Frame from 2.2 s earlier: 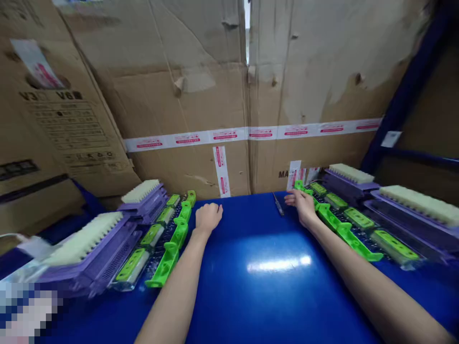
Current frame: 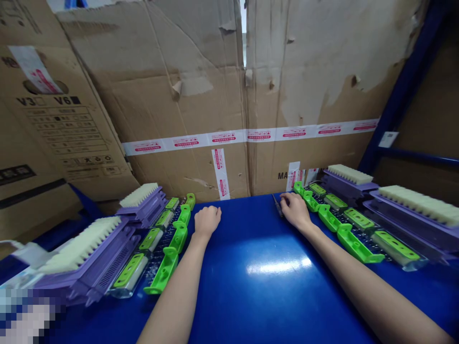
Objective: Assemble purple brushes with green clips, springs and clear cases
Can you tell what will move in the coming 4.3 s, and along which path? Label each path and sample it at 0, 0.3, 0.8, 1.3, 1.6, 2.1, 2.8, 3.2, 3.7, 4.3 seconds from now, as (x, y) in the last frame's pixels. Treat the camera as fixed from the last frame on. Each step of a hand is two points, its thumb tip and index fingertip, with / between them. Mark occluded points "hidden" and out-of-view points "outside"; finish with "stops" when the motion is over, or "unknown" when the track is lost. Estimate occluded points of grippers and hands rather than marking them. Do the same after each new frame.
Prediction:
green plastic clip: (359, 247) (359, 247) (359, 247) (346, 230) (337, 233) (244, 222) (233, 207) (220, 203) stops
purple brush with white bristles: (349, 180) (349, 180) (349, 180) (349, 180) (349, 180) (349, 180) (349, 180) (349, 180) (343, 177) (294, 186)
left hand: (219, 208)/(216, 216) (219, 208)/(216, 216) (219, 208)/(216, 216) (219, 208)/(216, 216) (219, 207)/(216, 216) (219, 203)/(216, 211) (235, 211)/(229, 210) (223, 206)/(217, 205) stops
right hand: (283, 199)/(278, 197) (288, 198)/(289, 197) (289, 190)/(288, 187) (349, 240)/(347, 243) (351, 253)/(331, 245) (258, 240)/(242, 218) (264, 209)/(261, 189) (304, 176)/(311, 159) (335, 175)/(342, 168) (287, 188)/(291, 169)

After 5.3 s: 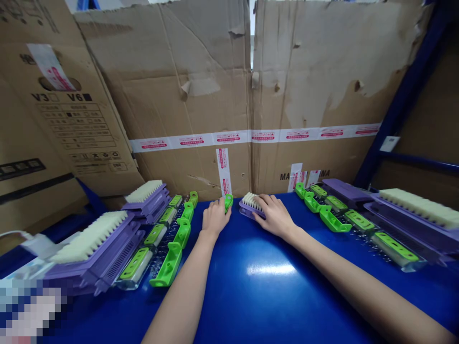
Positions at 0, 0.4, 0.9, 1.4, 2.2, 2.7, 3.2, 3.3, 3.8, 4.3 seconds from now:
green plastic clip: (228, 203) (229, 202) (231, 203) (233, 204) (232, 211) (234, 211) (233, 214) (232, 216) hidden hidden
left hand: (229, 207)/(224, 204) (228, 207)/(224, 198) (230, 209)/(229, 201) (234, 215)/(232, 194) (241, 220)/(234, 198) (240, 217)/(238, 196) (238, 220)/(239, 197) (238, 221)/(238, 197) (239, 220)/(240, 197) (238, 218)/(243, 195)
right hand: (254, 212)/(253, 198) (253, 210)/(252, 197) (255, 210)/(262, 193) (255, 211)/(261, 194) (254, 218)/(254, 197) (263, 214)/(253, 193) (267, 212)/(250, 199) stops

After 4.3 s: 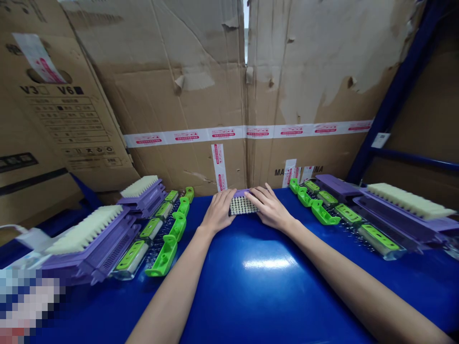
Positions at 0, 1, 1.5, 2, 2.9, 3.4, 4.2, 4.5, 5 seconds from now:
left hand: (233, 212)/(238, 190) (234, 213)/(239, 192) (238, 214)/(234, 189) (238, 214)/(232, 193) (236, 210)/(240, 195) (237, 209)/(239, 194) (239, 213)/(245, 198) stops
right hand: (260, 207)/(244, 193) (258, 209)/(242, 193) (253, 211)/(248, 186) (252, 212)/(253, 185) (252, 214)/(252, 188) (257, 202)/(251, 190) (259, 198)/(256, 187) stops

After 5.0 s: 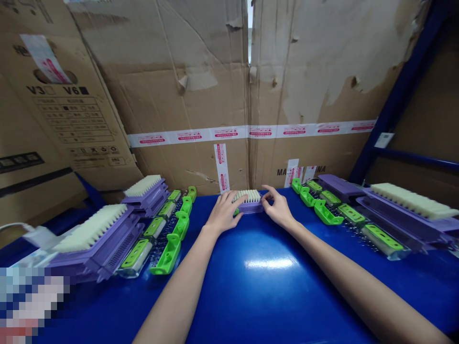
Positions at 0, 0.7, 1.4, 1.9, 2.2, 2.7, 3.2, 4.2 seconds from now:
right hand: (264, 200)/(260, 186) (261, 198)/(258, 186) (264, 197)/(261, 186) (266, 199)/(263, 185) (260, 203)/(258, 186) (262, 202)/(260, 183) (266, 199)/(262, 184) (296, 179)/(289, 175)

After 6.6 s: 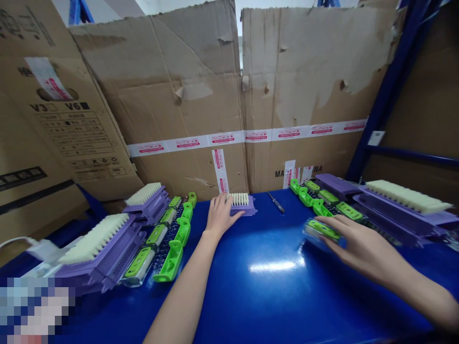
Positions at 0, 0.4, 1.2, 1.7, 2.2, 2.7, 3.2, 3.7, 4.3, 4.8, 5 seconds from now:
purple brush with white bristles: (240, 204) (238, 204) (238, 204) (238, 204) (238, 203) (237, 202) (231, 200) (239, 195) (236, 194) stops
clear case with white roller: (322, 236) (277, 209) (273, 204) (275, 208) (278, 204) stops
flat green plate with holes: (323, 229) (277, 205) (271, 201) (273, 203) (276, 199) (266, 198) (252, 213) (246, 213) stops
left hand: (242, 211)/(234, 201) (242, 211)/(233, 200) (242, 211)/(233, 200) (241, 211)/(233, 200) (241, 211)/(233, 199) (241, 209)/(232, 199) (231, 204)/(224, 198) (233, 207)/(236, 201) (235, 210)/(231, 196) (234, 207)/(227, 197) (233, 208)/(227, 196)
right hand: (320, 233)/(314, 220) (276, 210)/(271, 200) (270, 201)/(269, 195) (272, 202)/(272, 194) (280, 199)/(276, 192) (270, 201)/(263, 193) (259, 215)/(249, 209) (255, 222)/(243, 209) stops

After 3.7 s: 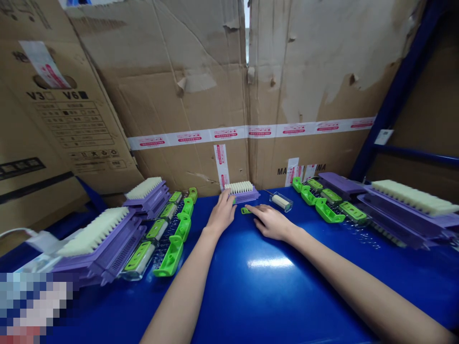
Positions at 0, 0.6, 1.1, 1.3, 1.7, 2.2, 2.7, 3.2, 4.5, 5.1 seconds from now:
green plastic clip: (234, 202) hidden hidden hidden (224, 198) stops
left hand: (234, 204)/(237, 198) (236, 207)/(232, 193) (235, 204)/(228, 193) (234, 204)/(228, 193) (246, 209)/(242, 205) (247, 213)/(242, 210) (247, 213)/(242, 210) (247, 213)/(242, 210) (246, 213)/(243, 210) (243, 212)/(244, 209)
right hand: (257, 220)/(245, 206) (254, 221)/(244, 206) (254, 221)/(244, 207) (254, 221)/(244, 206) (274, 191)/(270, 188) (334, 203)/(331, 202) (334, 199)/(333, 201) (337, 199)/(336, 203) (359, 188)/(358, 192) (319, 177)/(315, 179)

